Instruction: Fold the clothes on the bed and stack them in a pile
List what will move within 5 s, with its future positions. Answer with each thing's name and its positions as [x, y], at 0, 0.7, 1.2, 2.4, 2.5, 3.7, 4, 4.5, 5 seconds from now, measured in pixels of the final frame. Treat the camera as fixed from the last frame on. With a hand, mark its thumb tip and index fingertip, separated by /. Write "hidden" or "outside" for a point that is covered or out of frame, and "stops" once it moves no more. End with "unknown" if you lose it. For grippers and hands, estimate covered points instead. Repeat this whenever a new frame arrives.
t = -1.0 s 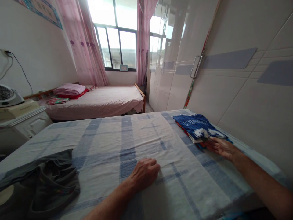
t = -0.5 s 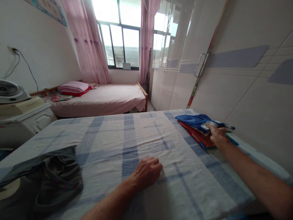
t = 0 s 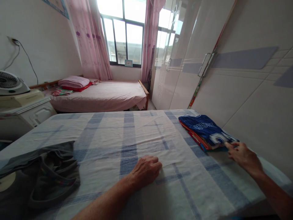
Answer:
dark gray Snoopy T-shirt: [39, 180] [39, 180] [39, 180] [136, 157] [135, 160] [133, 154] [132, 156] [132, 154] [124, 150]
left hand: [157, 168]/[156, 172] [146, 154]/[148, 154] [130, 146]/[131, 143] [124, 133]/[128, 136] [126, 138]/[129, 142] [97, 137]/[97, 136] [108, 137]/[105, 134] [114, 140]/[116, 141] [86, 138]/[84, 136]
right hand: [222, 143]/[228, 144] [147, 138]/[145, 138] [149, 139]/[146, 139] [149, 141]/[146, 140] [148, 141]/[145, 138] [156, 131]/[152, 129] [154, 132]/[154, 130] [156, 133]/[154, 134] [156, 133]/[155, 134]

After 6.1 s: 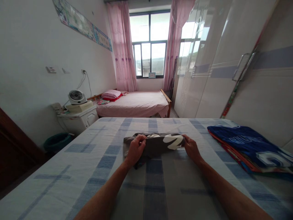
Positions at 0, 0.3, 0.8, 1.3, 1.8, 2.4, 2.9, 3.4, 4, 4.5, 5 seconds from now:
dark gray Snoopy T-shirt: [153, 147] [153, 148] [153, 150] [154, 150] [153, 150] [153, 149] [153, 149] [152, 145] [149, 147] [155, 154] [160, 154]
left hand: [145, 141]/[147, 142] [146, 145]/[146, 147] [151, 153]/[151, 151] [150, 152]/[151, 151] [150, 152]/[151, 151] [150, 152]/[151, 151] [151, 152]/[152, 151] [160, 157]/[160, 146] [141, 137]/[142, 136] [159, 140]/[160, 138] [139, 124]/[140, 124]

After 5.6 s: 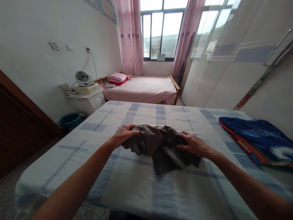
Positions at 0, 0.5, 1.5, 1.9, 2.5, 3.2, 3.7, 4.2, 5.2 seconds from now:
dark gray Snoopy T-shirt: [161, 145] [174, 131] [167, 150] [168, 148] [162, 139] [164, 138] [169, 136] [168, 140] [166, 139]
left hand: [140, 132]/[141, 132] [146, 103]/[145, 104] [144, 124]/[145, 122] [151, 124]/[150, 120] [150, 124]/[149, 119] unknown
right hand: [179, 144]/[177, 140] [199, 119]/[196, 119] [182, 134]/[177, 127] [184, 110]/[183, 111] [170, 123]/[170, 126] [171, 123]/[170, 124] [186, 112]/[185, 110] [183, 118]/[184, 115] [190, 130]/[187, 130]

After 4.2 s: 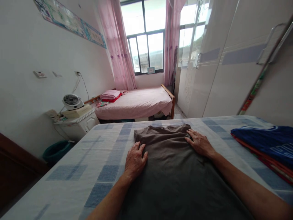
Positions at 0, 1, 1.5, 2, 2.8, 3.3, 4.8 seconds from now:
dark gray Snoopy T-shirt: [174, 174] [171, 176] [171, 187] outside [145, 143] [170, 161] [162, 154]
left hand: [146, 152]/[145, 144] outside/[210, 195] [228, 216]/[207, 182] outside/[154, 205] [112, 118]/[115, 114] [109, 180]/[118, 175] [120, 166]/[118, 156]
right hand: [187, 137]/[187, 131] [201, 160]/[197, 158] [197, 170]/[201, 177] [191, 202]/[180, 169] [206, 104]/[204, 100] [254, 185]/[243, 173] [210, 153]/[210, 150]

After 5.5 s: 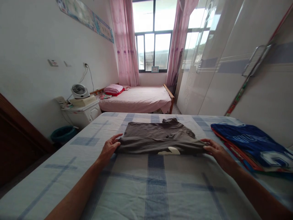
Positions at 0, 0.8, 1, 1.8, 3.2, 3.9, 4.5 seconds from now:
left hand: [123, 142]/[123, 134] [132, 145]/[136, 140] [150, 151]/[154, 146] [167, 138]/[168, 138] [167, 143]/[171, 133] [166, 141]/[170, 137] [171, 144]/[175, 138]
right hand: [201, 146]/[198, 141] [195, 147]/[190, 141] [175, 141]/[170, 139] [173, 135]/[168, 133] [174, 137]/[169, 132] [171, 136]/[169, 136] [182, 133]/[182, 130]

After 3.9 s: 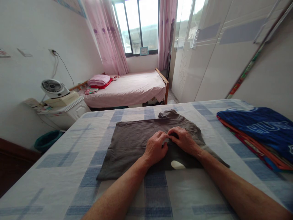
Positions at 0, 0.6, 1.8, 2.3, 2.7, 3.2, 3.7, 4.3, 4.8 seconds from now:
dark gray Snoopy T-shirt: [153, 145] [154, 145] [157, 145] [156, 143] [155, 150] [154, 151] [155, 150] [151, 152] [152, 151]
left hand: [166, 144]/[171, 139] [172, 148]/[176, 139] [122, 127]/[126, 123] [116, 128]/[119, 125] [111, 146]/[116, 144] [102, 144]/[110, 140] [115, 137]/[116, 136] [113, 134]/[113, 130] [168, 145]/[173, 134]
right hand: [171, 136]/[168, 136] [184, 129]/[183, 125] [174, 113]/[174, 108] [182, 113]/[179, 109] [198, 142]/[189, 137] [202, 144]/[193, 141] [195, 126]/[195, 128] [187, 129]/[185, 122] [193, 126]/[188, 124]

